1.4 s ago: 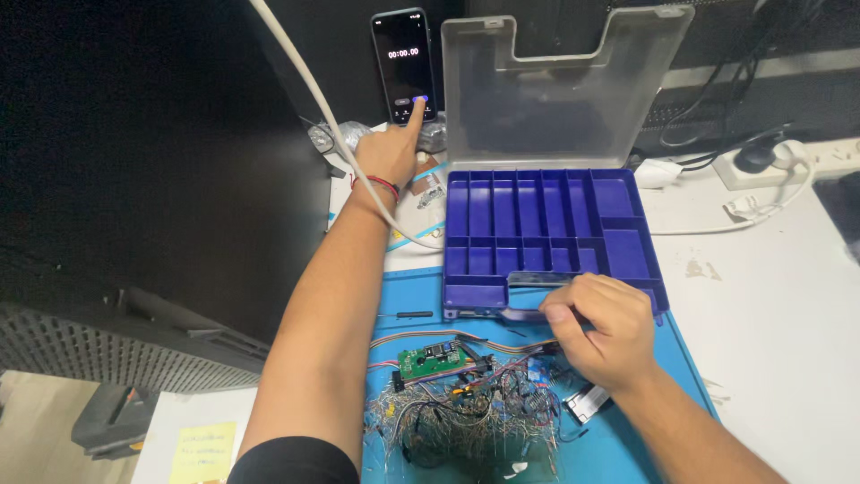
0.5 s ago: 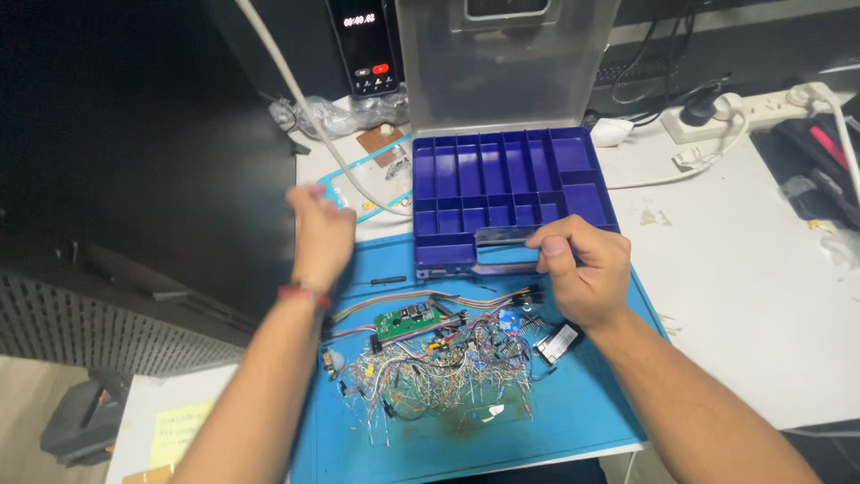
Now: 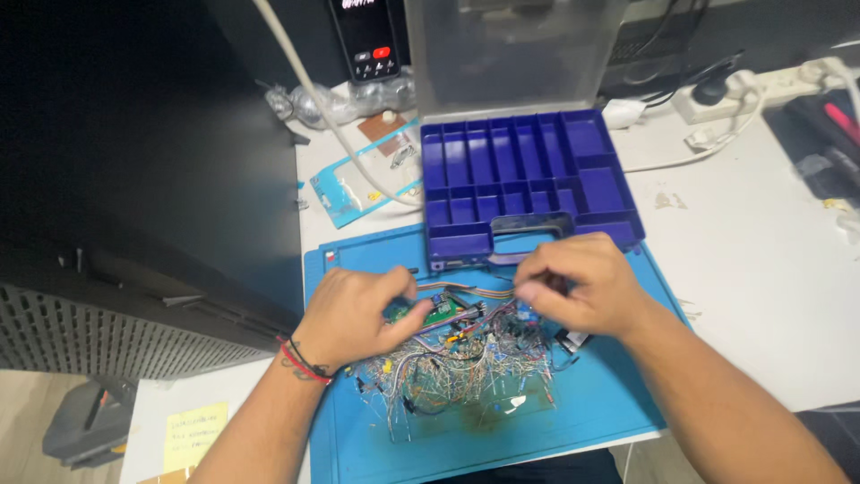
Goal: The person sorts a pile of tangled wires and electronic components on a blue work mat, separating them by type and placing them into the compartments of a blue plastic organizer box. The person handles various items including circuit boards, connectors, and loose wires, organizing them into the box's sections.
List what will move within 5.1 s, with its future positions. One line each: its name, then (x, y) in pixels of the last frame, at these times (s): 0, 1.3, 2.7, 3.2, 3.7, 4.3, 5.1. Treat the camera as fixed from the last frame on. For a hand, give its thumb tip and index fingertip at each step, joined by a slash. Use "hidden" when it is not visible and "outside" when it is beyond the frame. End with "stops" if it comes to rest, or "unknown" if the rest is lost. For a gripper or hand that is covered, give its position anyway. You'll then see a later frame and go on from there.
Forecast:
green jumper wire: hidden (484, 299) (536, 271) hidden hidden (504, 332) (461, 304)
left hand: (423, 302)/(406, 300) (463, 337)/(445, 321) (480, 364)/(484, 367) (371, 329)/(382, 324) (436, 294)/(448, 290) (476, 374)/(484, 374) (451, 315)/(461, 308)
right hand: (514, 283)/(519, 287) (505, 288)/(505, 283) (586, 200)/(592, 194) (458, 312)/(468, 306) (475, 395)/(474, 387) (538, 288)/(541, 288) (470, 313)/(476, 308)

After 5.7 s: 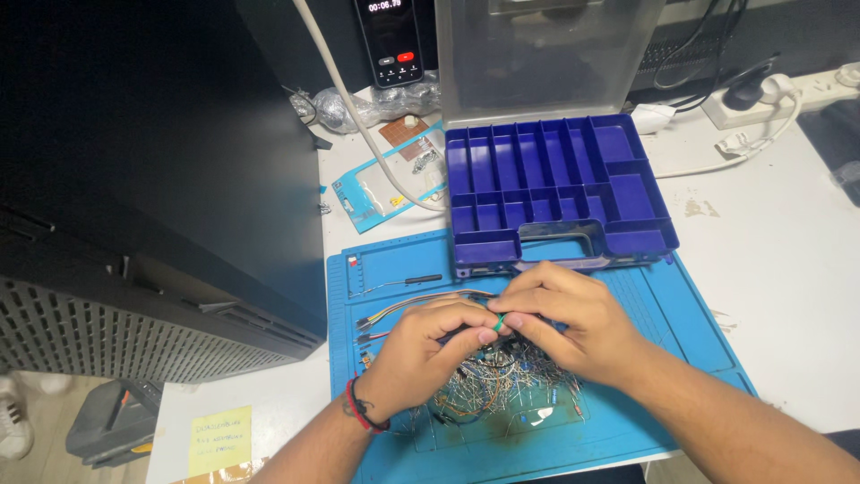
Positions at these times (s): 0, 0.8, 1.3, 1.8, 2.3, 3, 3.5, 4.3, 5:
green jumper wire: (500, 324) (500, 317) (504, 326) (500, 318) (488, 307) (489, 303) (513, 280) (488, 221) (488, 221)
left hand: (493, 333)/(501, 333) (493, 323)/(490, 318) (494, 327)/(493, 324) (494, 321)/(489, 315) (483, 309)/(481, 302) (483, 312)/(483, 296) (470, 304)/(476, 285) (420, 276)/(429, 262) (444, 313)/(458, 299)
right hand: (511, 317)/(492, 305) (508, 316)/(505, 316) (513, 310)/(501, 304) (508, 308)/(501, 297) (489, 330)/(491, 295) (501, 309)/(501, 293) (522, 274)/(521, 272) (532, 194)/(525, 179) (487, 335)/(485, 328)

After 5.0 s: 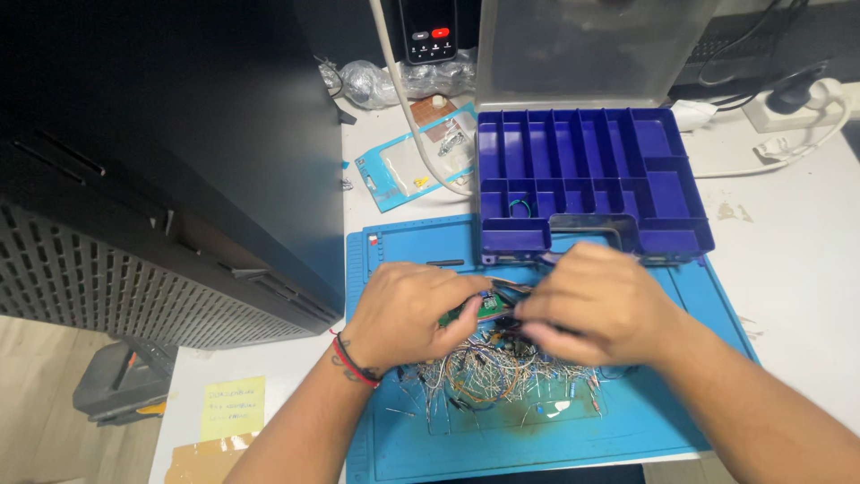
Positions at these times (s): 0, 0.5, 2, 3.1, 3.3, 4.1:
black jumper wire: hidden (483, 310) (497, 284) (494, 278) (517, 289) (517, 298)
left hand: (477, 299)/(490, 286) (472, 292)/(487, 284) (488, 277)/(502, 257) (489, 279)/(503, 262) (510, 298)/(522, 300) (513, 306)/(515, 292)
right hand: (522, 324)/(518, 318) (476, 359)/(477, 341) (528, 319)/(517, 319) (513, 311)/(512, 311) (529, 293)/(526, 289) (533, 297)/(522, 295)

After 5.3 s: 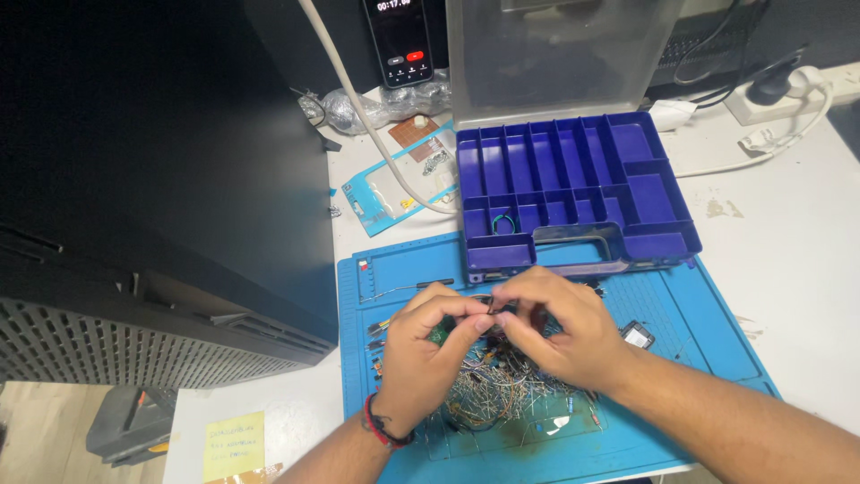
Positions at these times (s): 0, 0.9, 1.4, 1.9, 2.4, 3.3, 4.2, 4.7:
black jumper wire: (492, 307) (487, 301) (492, 304) (485, 296) (497, 245) (494, 226) (502, 222) (502, 222)
left hand: (487, 318)/(486, 313) (477, 308)/(475, 291) (487, 312)/(489, 300) (478, 303)/(481, 295) (460, 289)/(462, 269) (450, 285)/(456, 271) (475, 326)/(476, 317) (492, 374)/(474, 357)
right hand: (501, 316)/(497, 297) (502, 314)/(496, 298) (503, 302)/(499, 294) (503, 302)/(494, 298) (514, 251)/(512, 249) (495, 253)/(498, 219) (499, 302)/(489, 285) (518, 304)/(506, 295)

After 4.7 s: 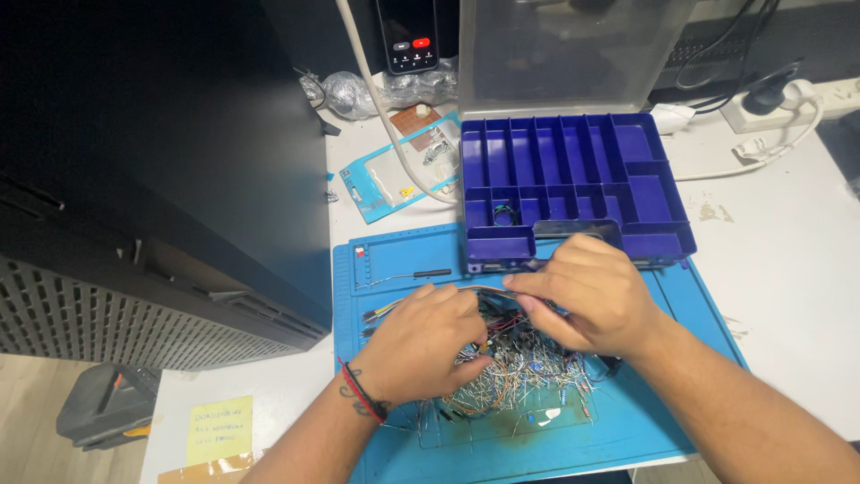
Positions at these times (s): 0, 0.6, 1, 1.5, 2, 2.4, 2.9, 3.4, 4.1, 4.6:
bunch of small colorful components: hidden (494, 308) (476, 308) (478, 305) (480, 303) (486, 310) (491, 299) (493, 279) (496, 251) (496, 251)
left hand: (488, 365)/(472, 347) (486, 318)/(470, 328) (478, 317)/(473, 306) (487, 316)/(487, 312) (474, 311)/(475, 309) (474, 315)/(476, 311) (482, 321)/(473, 282) (462, 297)/(450, 259) (447, 295)/(455, 284) (448, 309)/(454, 299)
right hand: (523, 295)/(511, 286) (501, 331)/(493, 296) (491, 321)/(481, 301) (485, 319)/(488, 313) (485, 313)/(486, 303) (498, 308)/(495, 305) (504, 296)/(499, 295) (517, 251)/(513, 226) (535, 257)/(523, 239) (572, 248)/(563, 239)

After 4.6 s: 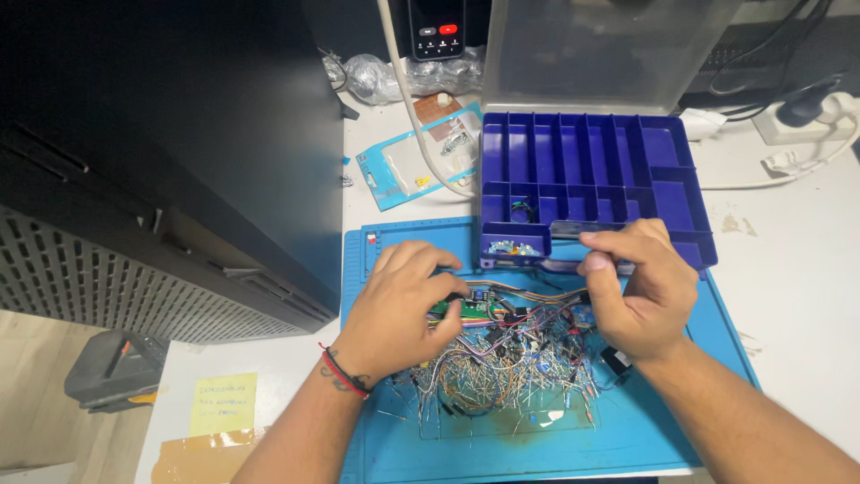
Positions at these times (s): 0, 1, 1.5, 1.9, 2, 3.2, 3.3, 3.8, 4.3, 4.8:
green LCD circuit board: (460, 305) (460, 309) (486, 303) (481, 301) (486, 298) (486, 280) (482, 275) (491, 280) (492, 280) (488, 237)
left hand: (456, 303)/(463, 293) (457, 321)/(453, 310) (473, 306)/(478, 300) (481, 313)/(479, 287) (478, 310)/(478, 289) (470, 300)/(468, 262) (469, 292)/(464, 258) (472, 296)/(466, 256) (472, 296)/(472, 268) (474, 278)/(488, 260)
right hand: (589, 251)/(580, 240) (576, 253)/(566, 247) (498, 320)/(501, 279) (505, 313)/(507, 294) (508, 310)/(509, 291) (519, 293)/(517, 280) (517, 289)/(515, 277) (513, 298)/(519, 264) (517, 285)/(519, 264) (538, 275)/(559, 230)

